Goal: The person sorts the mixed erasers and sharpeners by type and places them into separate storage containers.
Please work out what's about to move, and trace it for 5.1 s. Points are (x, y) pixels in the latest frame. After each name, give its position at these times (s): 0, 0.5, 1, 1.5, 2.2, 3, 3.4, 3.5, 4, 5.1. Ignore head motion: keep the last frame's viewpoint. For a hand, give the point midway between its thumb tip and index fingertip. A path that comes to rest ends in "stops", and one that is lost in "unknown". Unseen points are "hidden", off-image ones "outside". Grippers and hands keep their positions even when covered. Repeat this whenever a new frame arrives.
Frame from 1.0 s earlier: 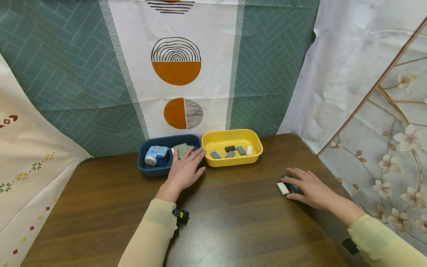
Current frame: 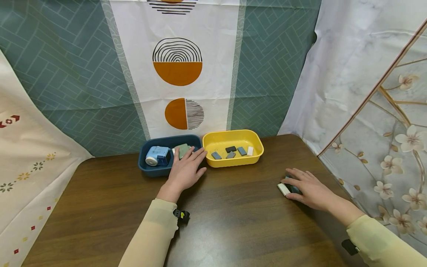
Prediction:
white eraser: (284, 189) (283, 188) (281, 185) (278, 181) (271, 174) (264, 166) (258, 159) (256, 157) (250, 150) (248, 140)
right hand: (282, 190) (281, 188) (280, 186) (276, 182) (270, 175) (263, 166) (257, 159) (255, 158) (250, 151) (247, 141)

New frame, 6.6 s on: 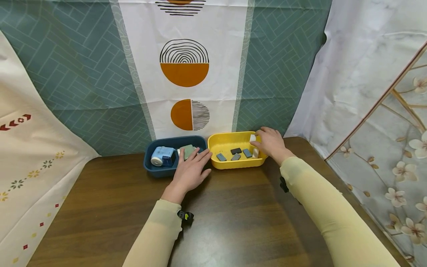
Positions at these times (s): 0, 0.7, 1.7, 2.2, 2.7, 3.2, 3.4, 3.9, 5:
white eraser: (253, 139) (248, 146) stops
right hand: (252, 138) (259, 139) (268, 146) (275, 151) (281, 158) (285, 163) (287, 166) (294, 176) (300, 196)

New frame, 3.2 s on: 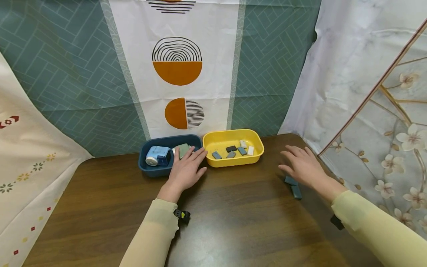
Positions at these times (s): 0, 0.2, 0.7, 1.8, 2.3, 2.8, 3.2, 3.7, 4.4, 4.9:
blue eraser: (296, 192) (296, 192) (296, 192) (296, 192) (296, 192) (297, 193) (298, 193) (298, 192) (286, 178) (273, 169)
right hand: (279, 160) (281, 162) (288, 172) (294, 191) (294, 194) (294, 195) (296, 196) (296, 195) (284, 180) (272, 171)

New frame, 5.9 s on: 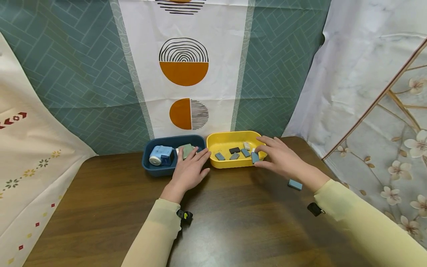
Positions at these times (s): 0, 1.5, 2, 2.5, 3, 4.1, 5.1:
blue eraser: (256, 158) (233, 148) (229, 146) (228, 144) (227, 142) (227, 153) (227, 153)
right hand: (254, 160) (232, 151) (228, 148) (226, 145) (225, 143) (228, 142) (244, 145)

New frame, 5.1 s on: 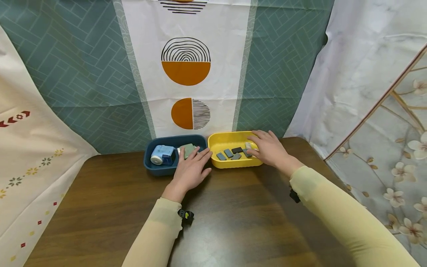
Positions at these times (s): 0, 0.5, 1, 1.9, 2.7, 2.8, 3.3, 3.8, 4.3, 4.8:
right hand: (246, 146) (251, 147) (257, 150) (266, 156) (276, 163) (278, 164) (285, 169) (290, 174) (295, 179) (300, 184)

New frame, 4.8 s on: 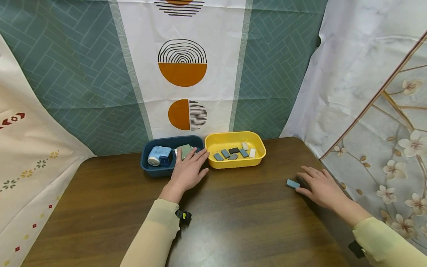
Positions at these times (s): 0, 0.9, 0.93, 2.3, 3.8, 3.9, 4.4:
blue eraser: (293, 184) (293, 184) (293, 184) (289, 180) (272, 161) (269, 160) (258, 156)
right hand: (295, 183) (294, 186) (294, 186) (292, 183) (275, 164) (273, 163) (262, 158)

